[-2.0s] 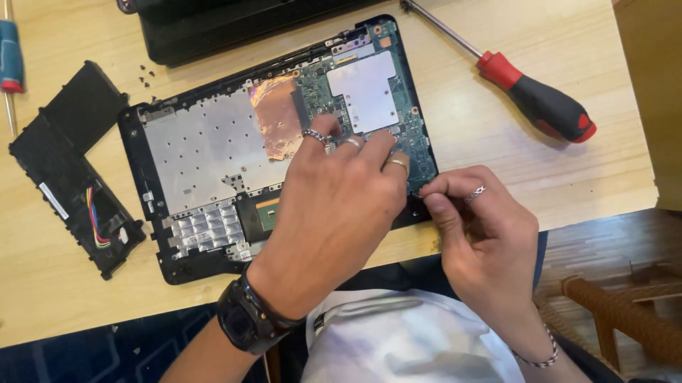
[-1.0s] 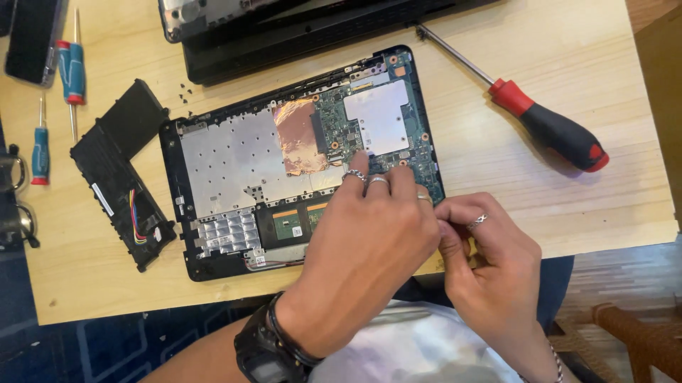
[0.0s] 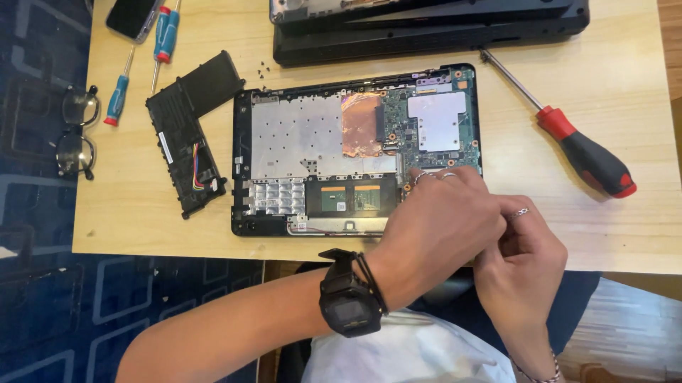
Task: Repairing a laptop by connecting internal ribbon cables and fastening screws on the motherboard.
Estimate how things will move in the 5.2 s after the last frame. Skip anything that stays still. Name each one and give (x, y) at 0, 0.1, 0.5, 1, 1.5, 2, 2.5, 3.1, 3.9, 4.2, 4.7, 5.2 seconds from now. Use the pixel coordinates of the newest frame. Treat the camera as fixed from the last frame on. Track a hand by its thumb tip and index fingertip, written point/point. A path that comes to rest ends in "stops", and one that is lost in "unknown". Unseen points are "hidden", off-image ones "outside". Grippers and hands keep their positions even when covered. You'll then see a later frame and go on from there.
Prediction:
thin cable with small connector: hidden hidden hidden (465, 207) (443, 201) (441, 201) (437, 201) (435, 203) (453, 207) (446, 201) (451, 197) hidden
left hand: (450, 204)/(451, 212) (457, 207)/(457, 210) (460, 194)/(454, 208) (414, 192)/(420, 201) (433, 165)/(408, 177) (443, 162)/(426, 172) (432, 159)/(412, 171) (432, 160)/(412, 174) (434, 161)/(421, 177) (434, 163)/(420, 177) (434, 165)/(417, 176) (439, 169)/(413, 185)
right hand: (484, 219)/(475, 216) (484, 219)/(476, 216) (484, 212)/(476, 218) (478, 209)/(473, 210) (453, 202)/(455, 206) (443, 202)/(451, 202) (445, 209)/(446, 194) (440, 211)/(442, 192) (458, 222)/(458, 200) (451, 215)/(454, 192) (459, 199)/(457, 192) (459, 181)/(454, 181)

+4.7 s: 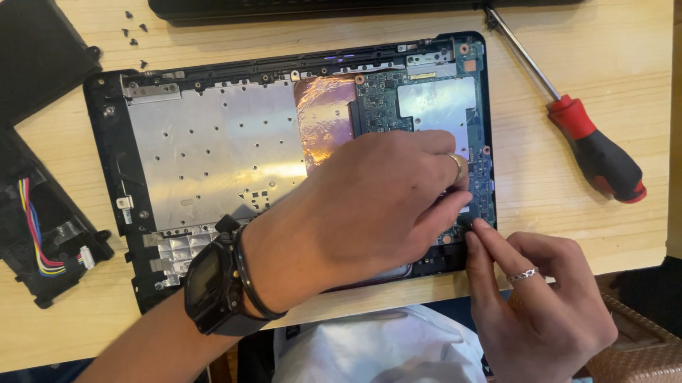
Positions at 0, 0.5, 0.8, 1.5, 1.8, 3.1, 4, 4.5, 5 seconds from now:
thin cable with small connector: (469, 224) hidden hidden hidden hidden (461, 213) (466, 212) (468, 211) hidden
left hand: (463, 197)/(434, 209) (467, 200)/(427, 219) (465, 206)/(427, 221) (463, 212)/(428, 225) (460, 212)/(427, 224) (448, 216)/(427, 230) stops
right hand: (477, 224)/(481, 222) (478, 203)/(477, 206) (476, 233)/(468, 210) (475, 234)/(469, 208) (477, 230)/(474, 204) (469, 210)/(469, 228) (472, 209)/(467, 213) (483, 207)/(481, 216) (474, 208)/(478, 217)

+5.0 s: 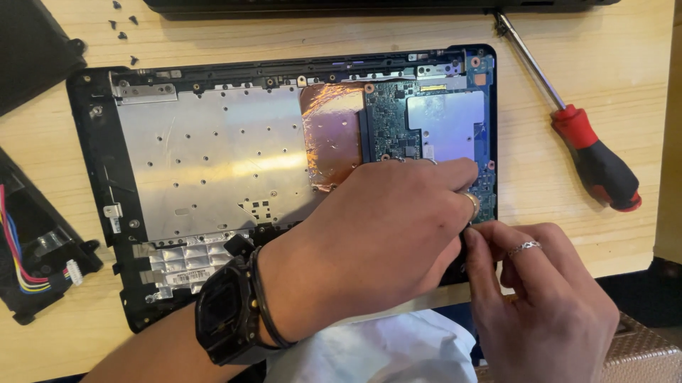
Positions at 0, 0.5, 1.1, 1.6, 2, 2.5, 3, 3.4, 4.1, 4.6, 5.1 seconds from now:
thin cable with small connector: hidden hidden hidden hidden hidden (467, 224) (469, 226) (479, 230) (480, 238) (493, 240) (494, 256)
left hand: (451, 229)/(428, 245) (455, 230)/(430, 247) (455, 233)/(429, 250) (452, 231)/(430, 248) (457, 231)/(433, 241) (452, 224)/(432, 237) (450, 222)/(431, 234) (464, 213)/(470, 204) (455, 215)/(449, 217) (437, 256)/(415, 263) (459, 222)/(454, 230)
right hand: (476, 224)/(480, 233) (473, 225)/(472, 237) (464, 236)/(472, 234) (470, 226)/(471, 230) (469, 236)/(473, 230) (475, 231)/(475, 231) (481, 228)/(479, 233) (490, 236)/(487, 236) (482, 239)/(492, 236) (499, 244)/(499, 245) (503, 260)/(511, 263)

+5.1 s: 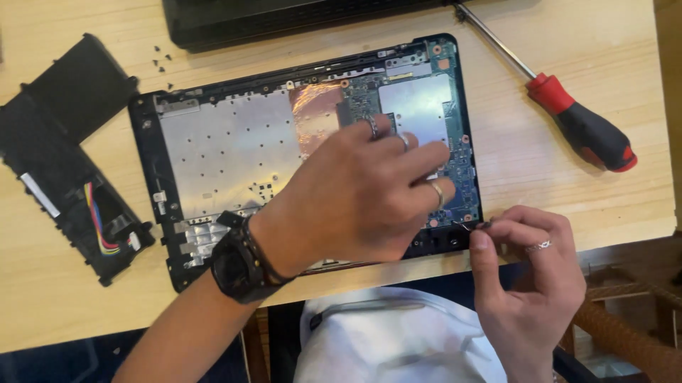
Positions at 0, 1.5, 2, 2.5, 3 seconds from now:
thin cable with small connector: (472, 227) (474, 211) stops
left hand: (419, 191)/(416, 198) (147, 185)/(154, 167) outside (95, 178)/outside (95, 170)/(9, 94)
right hand: (480, 229)/(487, 231) outside outside unknown

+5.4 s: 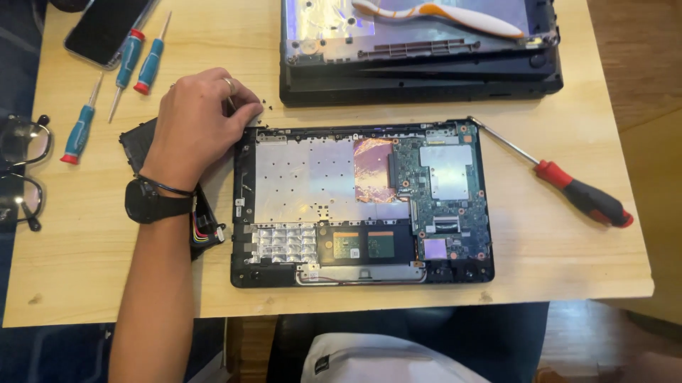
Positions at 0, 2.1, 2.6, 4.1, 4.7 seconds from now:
large red and black screwdriver: (553, 174) (553, 174) (555, 179) (574, 192) (488, 178)
left hand: (258, 107)/(254, 110) (243, 108)/(249, 108) (251, 109)/(249, 108) (290, 108)/(298, 120) (328, 141)/(334, 156)
right hand: (589, 161)/(599, 145) (558, 184)/(592, 140) (555, 195)/(573, 174) (573, 200)/(595, 178) (499, 185)/(511, 160)

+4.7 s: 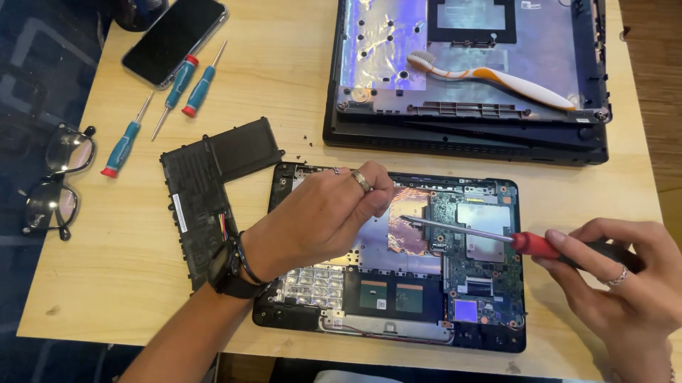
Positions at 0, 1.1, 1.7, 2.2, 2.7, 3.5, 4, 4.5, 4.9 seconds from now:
large red and black screwdriver: (535, 246) (528, 243) (522, 247) (517, 250) (520, 251) (524, 249) (521, 250) (513, 249) (544, 198)
tiny black screw: hidden (399, 208) (401, 211) (398, 212) (400, 212) (400, 208) (399, 211) (396, 201) (384, 176)
left hand: (382, 196)/(381, 206) (390, 200)/(383, 202) (391, 204)/(389, 200) (382, 200)/(391, 202) (383, 200)/(389, 204) (388, 201)/(386, 200) (388, 202)/(390, 201) (384, 193)/(383, 193) (370, 174)/(373, 171)
right hand: (541, 250)/(559, 228) (535, 248)/(552, 231) (531, 251)/(536, 229) (528, 255)/(525, 237) (531, 257)/(529, 241) (535, 254)/(539, 233) (534, 254)/(536, 234) (523, 258)/(535, 241) (628, 224)/(657, 193)

